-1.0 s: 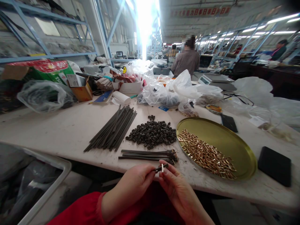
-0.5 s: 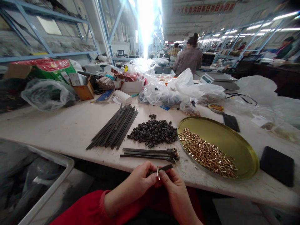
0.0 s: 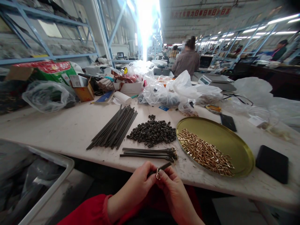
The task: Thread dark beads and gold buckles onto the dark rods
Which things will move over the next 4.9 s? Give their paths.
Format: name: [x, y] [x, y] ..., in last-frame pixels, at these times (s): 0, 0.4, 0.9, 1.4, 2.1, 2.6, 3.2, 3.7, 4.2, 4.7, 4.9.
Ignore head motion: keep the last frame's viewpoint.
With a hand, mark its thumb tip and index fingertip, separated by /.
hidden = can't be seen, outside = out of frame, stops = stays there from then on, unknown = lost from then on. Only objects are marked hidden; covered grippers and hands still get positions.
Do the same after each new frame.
dark flat rod: [163, 167] [162, 168] [158, 177] [157, 179] [156, 171] [158, 179] [155, 167] [157, 159] [156, 162] [157, 156] [158, 159]
gold buckle: [158, 174] [157, 171] [157, 172] [159, 176] [159, 171] [160, 177] [158, 168] [158, 158] [158, 161] hidden hidden
left hand: [158, 175]/[158, 176] [158, 171]/[156, 173] [159, 175]/[157, 178] [159, 178]/[158, 181] [159, 173]/[160, 172] [157, 178]/[161, 168] [158, 166]/[159, 169] [158, 158]/[158, 162] [157, 161]/[157, 163] [158, 156]/[158, 160] [158, 161]/[159, 166]
right hand: [159, 171]/[158, 169] [159, 170]/[160, 173] [160, 177]/[158, 178] [163, 179]/[161, 182] [161, 176]/[158, 170] [164, 177]/[163, 172] [161, 157]/[161, 157] [170, 141]/[169, 143] [167, 140]/[167, 141] [163, 156]/[164, 158] [162, 158]/[163, 159]

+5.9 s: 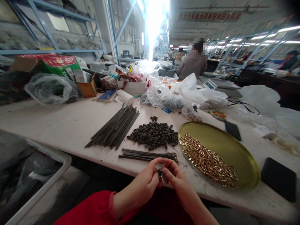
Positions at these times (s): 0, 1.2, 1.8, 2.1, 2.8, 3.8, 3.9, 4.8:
dark flat rod: [160, 173] [161, 185] [159, 188] [161, 195] [164, 196] hidden hidden hidden
gold buckle: [163, 176] [167, 186] [171, 182] [170, 192] hidden hidden hidden hidden
dark ring bead: [160, 172] [163, 185] [158, 189] [160, 195] [165, 196] hidden hidden hidden
left hand: [159, 173]/[163, 160] [159, 189]/[158, 189] [160, 192]/[159, 189] [161, 199]/[160, 198] [165, 198]/[163, 210] [132, 129]/[129, 127] [132, 130]/[130, 127] [156, 173]/[159, 174]
right hand: [163, 169]/[161, 166] [159, 187]/[162, 185] [165, 180]/[164, 186] [164, 189]/[163, 194] [170, 191]/[161, 185] [162, 167]/[163, 152] [162, 167]/[163, 152] [176, 149]/[174, 149]

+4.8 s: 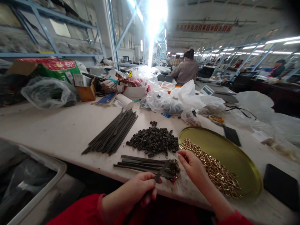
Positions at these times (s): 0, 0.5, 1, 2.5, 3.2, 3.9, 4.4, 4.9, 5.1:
dark flat rod: [156, 179] [151, 173] [159, 179] [162, 175] [164, 174] [154, 178] [154, 179] [156, 178] [157, 176]
dark ring bead: hidden hidden [178, 165] [169, 175] hidden hidden hidden hidden hidden
gold buckle: hidden hidden hidden hidden hidden [159, 193] [158, 191] [158, 190] [164, 182]
left hand: [158, 183]/[161, 184] [155, 174]/[158, 173] [161, 177]/[166, 184] [162, 180]/[160, 178] [159, 176]/[159, 184] [157, 186]/[154, 193] [155, 187]/[154, 192] [155, 185]/[154, 190] [154, 180]/[154, 192]
right hand: [178, 157]/[175, 156] [174, 151]/[174, 153] [180, 166]/[177, 159] [175, 174]/[171, 176] [186, 148]/[184, 150] [157, 199]/[156, 182] [155, 192]/[155, 186] [157, 189]/[156, 184] [166, 182]/[165, 176]

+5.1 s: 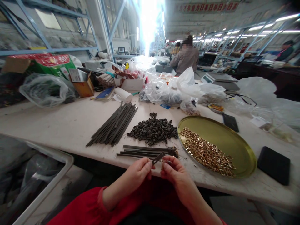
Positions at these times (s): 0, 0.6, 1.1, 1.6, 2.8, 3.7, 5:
dark flat rod: [156, 160] [164, 169] [164, 169] [163, 169] [160, 176] [161, 186] [158, 181]
gold buckle: [162, 164] [158, 175] [159, 173] [160, 174] [157, 177] [163, 187] [160, 179]
left hand: [153, 163]/[153, 173] [160, 176]/[162, 181] [162, 175]/[159, 177] [160, 176]/[158, 175] [158, 177]/[156, 183] [162, 188]/[160, 191] [160, 181]/[160, 184]
right hand: [163, 164]/[163, 159] [160, 171]/[159, 172] [161, 171]/[162, 173] [160, 172]/[160, 167] [165, 180]/[163, 177] [165, 194]/[167, 191] [162, 185]/[164, 182]

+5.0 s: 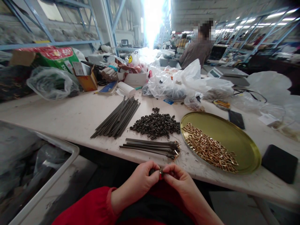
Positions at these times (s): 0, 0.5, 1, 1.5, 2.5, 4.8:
dark flat rod: [158, 172] [158, 164] [160, 170] [159, 154] [159, 143] [162, 152]
gold buckle: [161, 171] [161, 164] [163, 169] [160, 155] hidden hidden
dark ring bead: hidden hidden hidden hidden [163, 143] [163, 152]
left hand: [160, 172]/[160, 175] [162, 166]/[162, 167] [160, 169]/[162, 158] [160, 154]/[160, 158] [158, 144]/[161, 147] [163, 156]/[165, 149]
right hand: [163, 175]/[165, 173] [163, 172]/[161, 164] [164, 165]/[163, 158] [167, 139]/[166, 143] [166, 141]/[166, 147] [164, 154]/[163, 155]

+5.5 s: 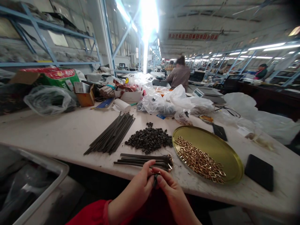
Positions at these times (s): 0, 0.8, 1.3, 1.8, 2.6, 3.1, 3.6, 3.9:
dark flat rod: [156, 178] [159, 182] [158, 181] [156, 183] [157, 189] [155, 160] hidden hidden
gold buckle: [158, 175] [166, 180] [166, 176] [164, 179] [163, 190] hidden hidden hidden
dark ring bead: [156, 178] [160, 181] [157, 181] [154, 183] [157, 189] hidden hidden hidden
left hand: [154, 176]/[156, 162] [156, 185]/[155, 188] [157, 183]/[157, 183] [157, 182]/[154, 186] [155, 194]/[157, 202] [151, 156]/[150, 159] [126, 128]/[124, 126] unknown
right hand: [158, 177]/[153, 170] [158, 180]/[159, 182] [159, 174]/[159, 179] [156, 178]/[153, 179] [163, 186]/[154, 181] [159, 163]/[162, 155] [161, 165]/[162, 154] [161, 161]/[162, 153]

